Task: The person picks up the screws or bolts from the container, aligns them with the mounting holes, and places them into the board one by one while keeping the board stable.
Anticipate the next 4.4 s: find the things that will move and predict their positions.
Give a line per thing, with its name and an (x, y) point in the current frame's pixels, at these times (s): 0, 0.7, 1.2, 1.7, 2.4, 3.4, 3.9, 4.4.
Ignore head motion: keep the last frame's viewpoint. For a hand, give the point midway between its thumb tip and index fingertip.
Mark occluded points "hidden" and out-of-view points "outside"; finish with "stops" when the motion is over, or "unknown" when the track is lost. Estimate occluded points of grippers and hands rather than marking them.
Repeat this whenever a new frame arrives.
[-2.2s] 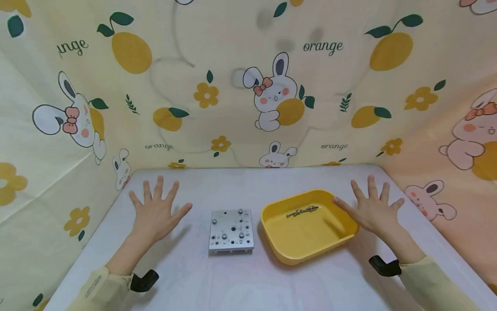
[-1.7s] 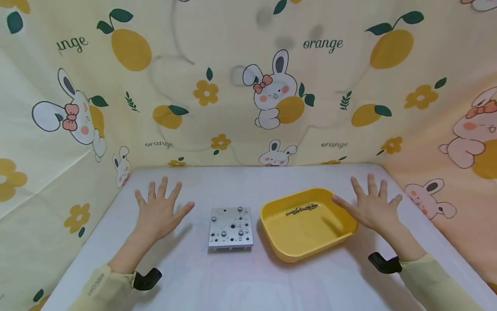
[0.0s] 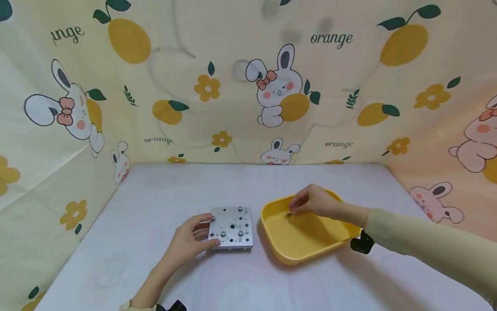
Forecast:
small silver screw: hidden hidden hidden (294, 218) (292, 220) (302, 201) (275, 202) (227, 224)
right hand: (296, 211) (292, 215) (294, 217) (296, 219) (295, 221) (298, 208) (277, 199) (230, 221)

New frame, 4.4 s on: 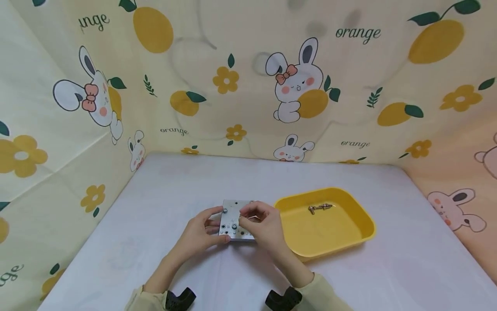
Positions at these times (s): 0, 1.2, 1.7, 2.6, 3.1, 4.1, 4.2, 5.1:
small silver screw: (240, 218) (226, 227) (227, 232) stops
large silver bolt: hidden hidden hidden hidden (306, 211) (307, 211) (308, 208) (244, 217)
right hand: (245, 215) (230, 226) (259, 205) (318, 204) (309, 210) (312, 205) (312, 203) (248, 214)

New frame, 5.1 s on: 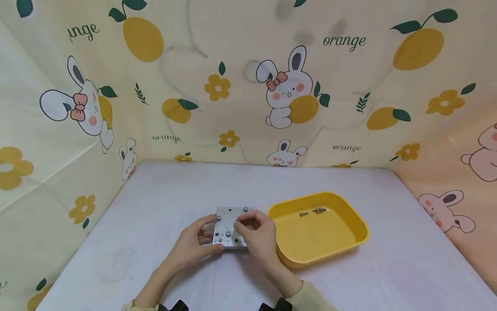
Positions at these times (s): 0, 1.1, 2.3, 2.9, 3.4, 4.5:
right hand: (241, 220) (240, 223) (255, 221) (314, 187) (311, 198) (308, 220)

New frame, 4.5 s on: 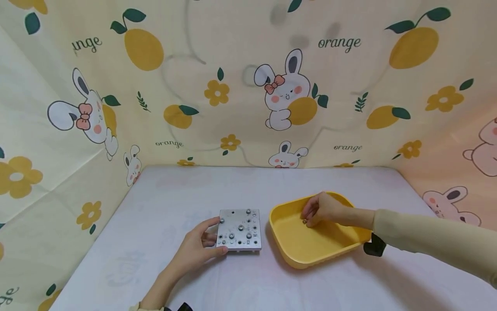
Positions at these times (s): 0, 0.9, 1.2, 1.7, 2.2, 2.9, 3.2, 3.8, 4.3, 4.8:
medium silver screw: (305, 221) (300, 229) (301, 223) (262, 212) (219, 228) (219, 232) stops
right hand: (310, 220) (305, 230) (305, 223) (266, 213) (225, 226) (223, 229) (223, 231) (223, 231) (227, 226) (271, 211)

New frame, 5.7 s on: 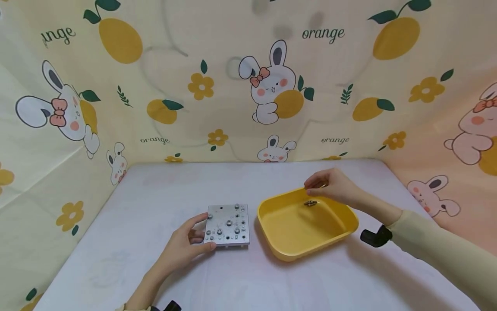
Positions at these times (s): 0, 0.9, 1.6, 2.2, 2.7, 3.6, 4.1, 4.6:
small silver screw: hidden hidden (307, 207) (305, 209) (304, 210) (293, 200) (245, 215) (226, 229)
right hand: (310, 190) (314, 203) (312, 207) (310, 210) (309, 209) (296, 199) (250, 211) (230, 224)

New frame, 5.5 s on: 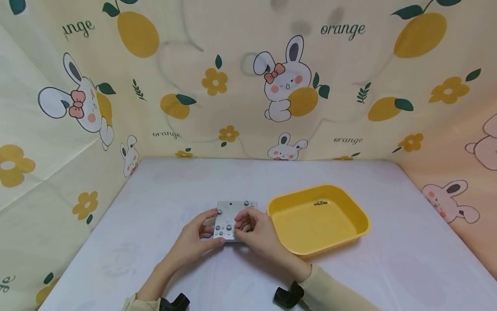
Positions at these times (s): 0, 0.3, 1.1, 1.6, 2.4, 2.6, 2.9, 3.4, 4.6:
small silver screw: hidden hidden hidden hidden (314, 208) (312, 208) (310, 209) (309, 212) (247, 214)
right hand: (239, 226) (239, 228) (299, 186) (322, 198) (318, 209) (317, 209) (314, 211) (313, 215) (252, 213)

